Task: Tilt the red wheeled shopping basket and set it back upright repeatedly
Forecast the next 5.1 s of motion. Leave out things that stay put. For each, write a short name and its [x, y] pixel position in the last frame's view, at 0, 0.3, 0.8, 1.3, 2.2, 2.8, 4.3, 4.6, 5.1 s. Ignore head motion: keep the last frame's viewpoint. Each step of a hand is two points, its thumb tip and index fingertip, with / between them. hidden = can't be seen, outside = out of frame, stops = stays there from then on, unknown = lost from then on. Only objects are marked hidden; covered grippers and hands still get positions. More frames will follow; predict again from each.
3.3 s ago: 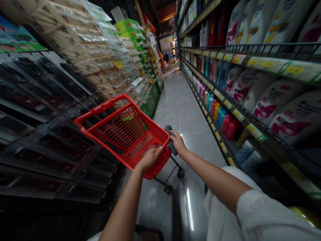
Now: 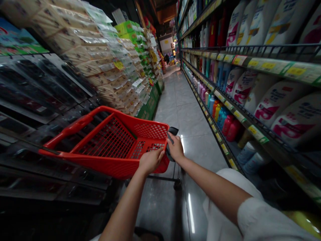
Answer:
red wheeled shopping basket: [122, 145] [120, 147] [120, 147] [122, 146] [120, 147] [119, 148] [114, 151] stops
dark gray scrubbing pad: [172, 141] [170, 136] [170, 136] [173, 138] [173, 148] [173, 154] [172, 141] [174, 145] [167, 134]
left hand: [164, 152]/[164, 152] [164, 152]/[163, 153] [164, 152]/[163, 153] [163, 153]/[163, 152] [164, 150]/[163, 151] [165, 148]/[164, 151] [168, 139]/[167, 143] [166, 143]/[169, 144] [154, 148]/[148, 157]
right hand: [168, 139]/[168, 132] [166, 140]/[163, 137] [165, 141]/[163, 136] [171, 133]/[170, 127] unknown

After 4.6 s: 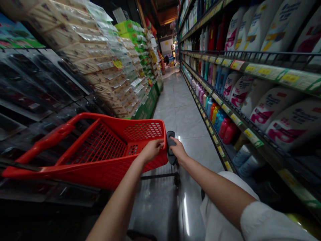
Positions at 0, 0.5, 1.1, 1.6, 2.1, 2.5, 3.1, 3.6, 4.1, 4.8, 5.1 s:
red wheeled shopping basket: [110, 153] [109, 154] [106, 155] [108, 155] [108, 158] [107, 159] [107, 159] [104, 163] [101, 166] stops
dark gray scrubbing pad: [172, 147] [165, 135] [163, 142] [169, 142] [172, 151] [171, 148] [174, 155] [171, 152] [169, 148] [170, 153] [169, 141]
left hand: [163, 144]/[166, 146] [151, 149]/[145, 158] [150, 146]/[145, 155] [152, 146]/[146, 156] [154, 142]/[149, 152] [156, 143]/[150, 153] [158, 141]/[153, 150] [157, 142]/[152, 151] [158, 137]/[154, 146] [158, 135]/[155, 144] [158, 136]/[155, 144]
right hand: [170, 149]/[169, 137] [168, 147]/[162, 135] [168, 155]/[159, 143] [168, 144]/[162, 134] [173, 153]/[169, 141] [170, 151]/[167, 139] [171, 153]/[167, 144] unknown

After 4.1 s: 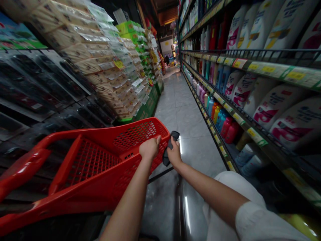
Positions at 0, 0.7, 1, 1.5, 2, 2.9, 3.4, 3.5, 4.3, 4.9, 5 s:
dark gray scrubbing pad: [171, 147] [172, 153] [170, 140] [170, 144] [173, 145] [154, 146] [169, 138] [170, 141] [170, 144] [170, 153] [168, 154]
left hand: [160, 136]/[155, 146] [160, 135]/[157, 144] [160, 135]/[157, 144] [158, 133]/[157, 141] [158, 134]/[157, 142] [147, 141]/[149, 149] [149, 145]/[147, 154] stops
right hand: [169, 150]/[170, 136] [169, 149]/[168, 140] [168, 138]/[168, 129] [168, 144]/[169, 133] [171, 144]/[170, 133] [156, 154]/[149, 142] [170, 140]/[171, 129] [168, 142]/[168, 131] [168, 144]/[165, 138] [167, 152]/[167, 143] [164, 151]/[164, 145]

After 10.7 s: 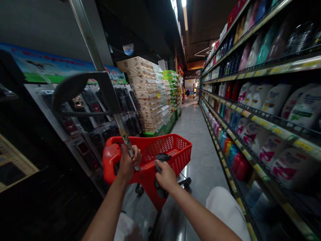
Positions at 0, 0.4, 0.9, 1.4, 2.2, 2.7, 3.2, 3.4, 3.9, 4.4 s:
red wheeled shopping basket: [150, 162] [156, 157] [157, 155] [158, 154] [163, 151] [163, 150] [161, 151] [160, 151] [157, 151] [160, 150]
dark gray scrubbing pad: [161, 171] [187, 154] [183, 156] [169, 166] [186, 162] [181, 169] [174, 177] [178, 161] [166, 170] [173, 163]
left hand: [125, 144]/[136, 159] [128, 142]/[137, 156] [135, 138]/[143, 151] [141, 137]/[147, 149] [141, 137]/[147, 151] [144, 136]/[151, 149] [143, 135]/[150, 148] [143, 135]/[150, 148] [144, 135]/[151, 147] [144, 133]/[152, 144]
right hand: [162, 172]/[158, 160] [186, 158]/[185, 148] [181, 156]/[179, 153] [169, 172]/[169, 158] [184, 157]/[188, 151] unknown

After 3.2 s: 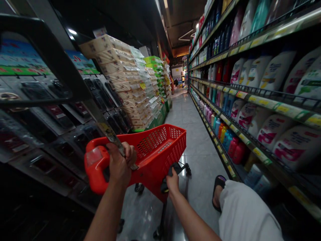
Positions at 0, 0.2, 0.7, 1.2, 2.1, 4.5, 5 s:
red wheeled shopping basket: [144, 159] [143, 159] [139, 161] [144, 157] [141, 160] [142, 159] [137, 163]
dark gray scrubbing pad: [170, 178] [172, 160] [159, 175] [167, 163] [169, 160] [168, 172] [173, 143]
left hand: [110, 143]/[128, 158] [110, 142]/[128, 157] [112, 141]/[130, 154] [115, 137]/[132, 150] [108, 141]/[127, 154] [104, 140]/[122, 157] [96, 145]/[115, 160]
right hand: [167, 173]/[170, 163] [169, 161]/[174, 150] [157, 178]/[153, 164] [166, 167]/[165, 154] [169, 170]/[166, 159] [165, 171]/[166, 162] [173, 153]/[173, 141]

